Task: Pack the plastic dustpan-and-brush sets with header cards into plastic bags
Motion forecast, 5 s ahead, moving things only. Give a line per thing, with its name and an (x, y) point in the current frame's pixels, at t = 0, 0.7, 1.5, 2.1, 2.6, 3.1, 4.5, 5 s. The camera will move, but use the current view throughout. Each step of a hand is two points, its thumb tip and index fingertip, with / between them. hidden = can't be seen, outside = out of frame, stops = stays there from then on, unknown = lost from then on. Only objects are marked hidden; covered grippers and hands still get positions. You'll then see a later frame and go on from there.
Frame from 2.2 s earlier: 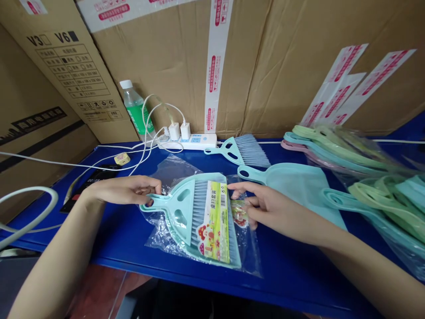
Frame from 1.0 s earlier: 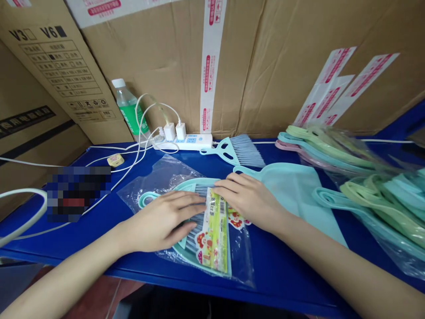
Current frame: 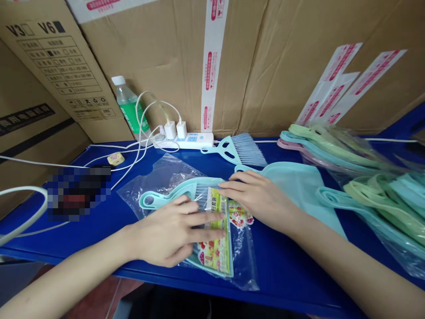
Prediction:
left hand: (190, 242)/(225, 236) (195, 249)/(228, 255) (194, 249)/(227, 254) (188, 249)/(226, 225) (189, 247)/(224, 222) (195, 246)/(227, 219) (216, 231)/(228, 216) (215, 232)/(227, 217)
right hand: (230, 187)/(218, 193) (221, 197)/(214, 194) (230, 186)/(219, 189) (230, 180)/(223, 185) (229, 179)/(227, 188) (230, 179)/(228, 189) (251, 191)/(245, 202) (245, 186)/(240, 201)

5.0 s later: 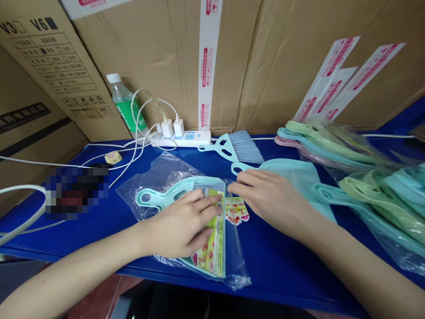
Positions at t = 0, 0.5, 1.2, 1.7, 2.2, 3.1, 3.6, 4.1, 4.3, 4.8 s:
left hand: (210, 229)/(223, 214) (211, 229)/(222, 215) (207, 221)/(214, 224) (215, 239)/(208, 251) (216, 282)/(218, 268) (224, 262)/(217, 268) (214, 255)/(216, 259) (208, 285)/(210, 266) (207, 283)/(207, 273) (213, 279)/(208, 277)
right hand: (240, 183)/(236, 198) (219, 189)/(215, 201) (217, 209)/(199, 196) (212, 213)/(198, 195) (213, 223)/(198, 196) (215, 248)/(195, 196) (205, 274)/(194, 195) (208, 278)/(194, 197) (211, 283)/(194, 195) (216, 296)/(195, 197)

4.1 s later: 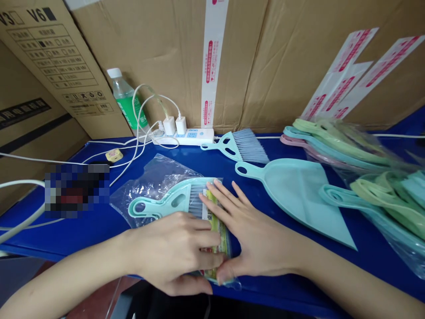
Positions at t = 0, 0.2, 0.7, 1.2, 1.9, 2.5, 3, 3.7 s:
bagged teal dustpan-and-brush set: (191, 225) (191, 226) (190, 225) (189, 224) (193, 218) (200, 218) (216, 205) (215, 202)
left hand: (212, 289)/(213, 269) (210, 287)/(210, 277) (217, 284)/(211, 281) (220, 281)/(211, 279) (221, 264)/(215, 279) (231, 282)/(227, 262) (184, 174)/(184, 178) (187, 173)/(186, 160)
right hand: (212, 282)/(197, 197) (214, 287)/(197, 195) (220, 301)/(197, 197) (218, 295)/(196, 198) (224, 190)/(220, 177) (215, 209)/(204, 187) (228, 186)/(220, 175) (224, 191)/(223, 179)

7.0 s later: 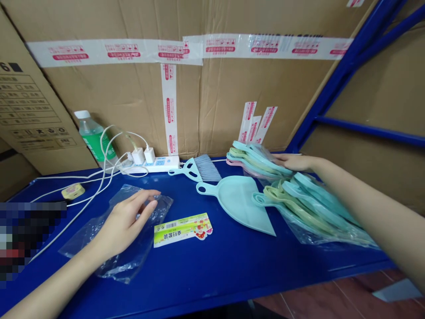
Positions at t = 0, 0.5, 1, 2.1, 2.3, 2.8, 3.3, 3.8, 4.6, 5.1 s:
bagged teal dustpan-and-brush set: (262, 158) (258, 158) (254, 159) stops
teal plastic dustpan: (240, 199) (240, 199) (240, 199) (228, 204) (206, 210) (204, 226) (194, 233) (192, 232) (192, 226) (193, 226)
teal hand brush: (197, 168) (197, 168) (197, 168) (197, 168) (197, 168) (197, 168) (197, 168) (197, 170) (202, 173) (196, 202)
left hand: (158, 201)/(160, 199) (158, 203)/(161, 199) (159, 204)/(163, 202) (197, 196)/(203, 197) (171, 206)/(180, 206) (167, 224)/(174, 223) (156, 229)/(166, 228) (155, 231)/(164, 231) (160, 226)/(159, 219) (167, 223)/(158, 204)

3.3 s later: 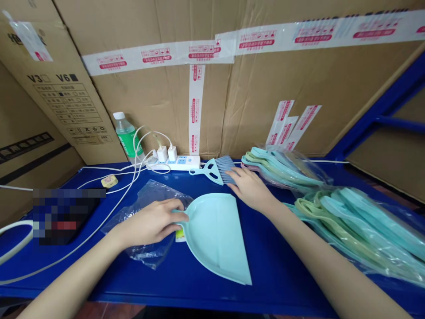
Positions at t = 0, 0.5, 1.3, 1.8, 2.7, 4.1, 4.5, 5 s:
teal plastic dustpan: (215, 233) (213, 232) (214, 226) (213, 226) (214, 223) stops
teal hand brush: (217, 170) (218, 170) (225, 175) (218, 204) (211, 212) stops
left hand: (180, 224)/(189, 224) (178, 225)/(187, 227) (184, 222)/(183, 215) (190, 220)/(182, 201) (194, 221)/(196, 216) (190, 222)/(193, 216) stops
right hand: (229, 180)/(221, 174) (220, 183)/(218, 185) (222, 195)/(225, 198) (216, 224)/(225, 229) (201, 231)/(205, 240) (202, 229)/(203, 236) (203, 227)/(197, 227) (201, 225)/(190, 214)

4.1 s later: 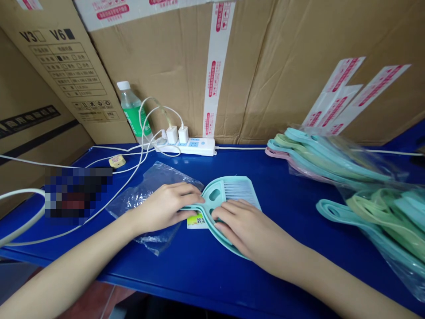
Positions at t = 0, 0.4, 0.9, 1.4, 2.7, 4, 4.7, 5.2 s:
teal plastic dustpan: (230, 215) (229, 214) (230, 215) (229, 215) (228, 217) (223, 206) (198, 215) (204, 215)
teal hand brush: (226, 202) (225, 202) (226, 203) (225, 203) (225, 205) (217, 201) (195, 209) (201, 209)
yellow-green header card: (197, 222) (197, 222) (197, 222) (197, 222) (197, 222) (197, 222) (243, 218) (259, 209)
left hand: (200, 212)/(205, 206) (199, 212)/(206, 205) (200, 212)/(207, 205) (203, 205)/(198, 200) (196, 197)/(197, 206) (196, 216)/(190, 202) (173, 215)/(169, 202) (179, 210)/(176, 203)
right hand: (216, 221)/(216, 230) (216, 219)/(209, 218) (214, 218)/(201, 203) (212, 219)/(200, 203) (211, 220)/(199, 206) (246, 170)/(240, 161) (241, 231)/(243, 214) (272, 213)/(240, 204)

